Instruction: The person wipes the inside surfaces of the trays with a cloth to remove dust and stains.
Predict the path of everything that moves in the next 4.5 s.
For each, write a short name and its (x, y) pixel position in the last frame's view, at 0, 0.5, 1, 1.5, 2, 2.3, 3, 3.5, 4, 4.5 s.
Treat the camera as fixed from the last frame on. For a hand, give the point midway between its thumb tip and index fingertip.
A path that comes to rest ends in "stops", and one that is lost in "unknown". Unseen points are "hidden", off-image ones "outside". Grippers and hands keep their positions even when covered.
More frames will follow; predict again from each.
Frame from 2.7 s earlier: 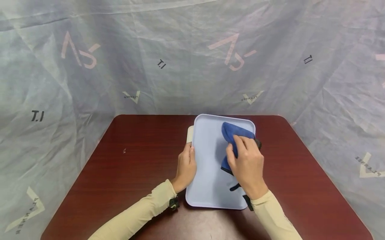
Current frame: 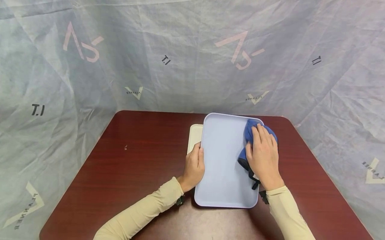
blue and dark gray cleaning cloth: (257, 145) (260, 148) (252, 148) (232, 145) (226, 148) (226, 150) (240, 152) (256, 152) stops
right hand: (251, 134) (250, 139) (238, 138) (216, 135) (208, 140) (210, 143) (225, 142) (247, 140) (250, 143) (245, 142)

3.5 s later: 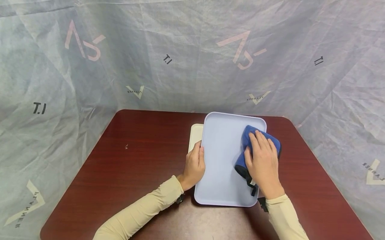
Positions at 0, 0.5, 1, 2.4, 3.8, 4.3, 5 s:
blue and dark gray cleaning cloth: (257, 153) (258, 153) (256, 155) (225, 151) (253, 152) (253, 157) (233, 152)
right hand: (249, 140) (251, 143) (247, 143) (209, 143) (250, 141) (246, 145) (220, 143)

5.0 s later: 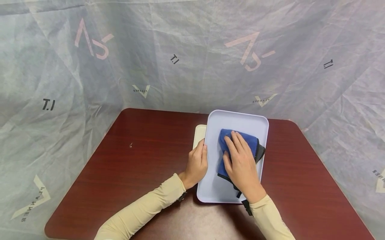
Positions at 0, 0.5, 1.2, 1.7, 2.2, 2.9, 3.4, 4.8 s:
blue and dark gray cleaning cloth: (239, 155) (228, 153) (231, 156) (247, 157) (255, 156) (253, 159) (237, 155) (244, 158)
right hand: (226, 144) (213, 143) (217, 147) (236, 145) (254, 143) (244, 147) (224, 143) (235, 145)

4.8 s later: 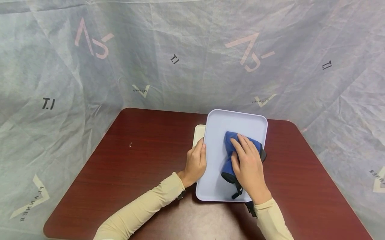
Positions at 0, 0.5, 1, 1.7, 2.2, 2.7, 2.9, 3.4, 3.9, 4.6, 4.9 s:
blue and dark gray cleaning cloth: (243, 157) (252, 157) (254, 162) (239, 159) (227, 158) (228, 161) (229, 161) (245, 163) (252, 163) (254, 166) (245, 164)
right hand: (234, 145) (253, 144) (251, 149) (229, 148) (212, 149) (214, 152) (216, 152) (235, 152) (252, 149) (248, 153) (234, 152)

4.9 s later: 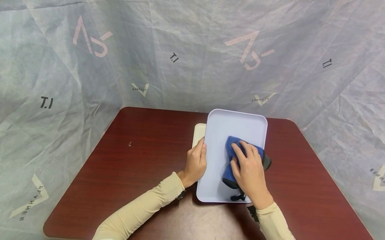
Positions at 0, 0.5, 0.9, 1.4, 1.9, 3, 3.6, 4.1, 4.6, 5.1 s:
blue and dark gray cleaning cloth: (245, 163) (229, 162) (227, 165) (230, 164) (247, 164) (254, 171) (234, 166) (228, 166) (229, 170) (239, 171)
right hand: (234, 151) (215, 151) (213, 155) (217, 155) (238, 153) (248, 159) (222, 154) (214, 158) (214, 162) (227, 161)

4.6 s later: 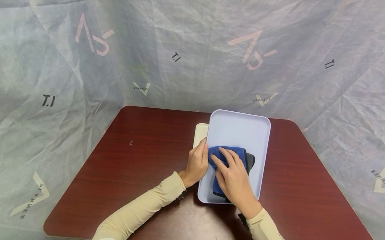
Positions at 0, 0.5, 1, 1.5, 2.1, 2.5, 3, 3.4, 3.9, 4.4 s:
blue and dark gray cleaning cloth: (230, 171) (240, 171) (257, 172) (256, 174) (249, 172) (232, 170) (230, 174) (233, 173) (253, 173) (255, 177)
right hand: (216, 162) (228, 161) (251, 158) (253, 161) (238, 159) (219, 160) (215, 166) (221, 163) (246, 161) (253, 163)

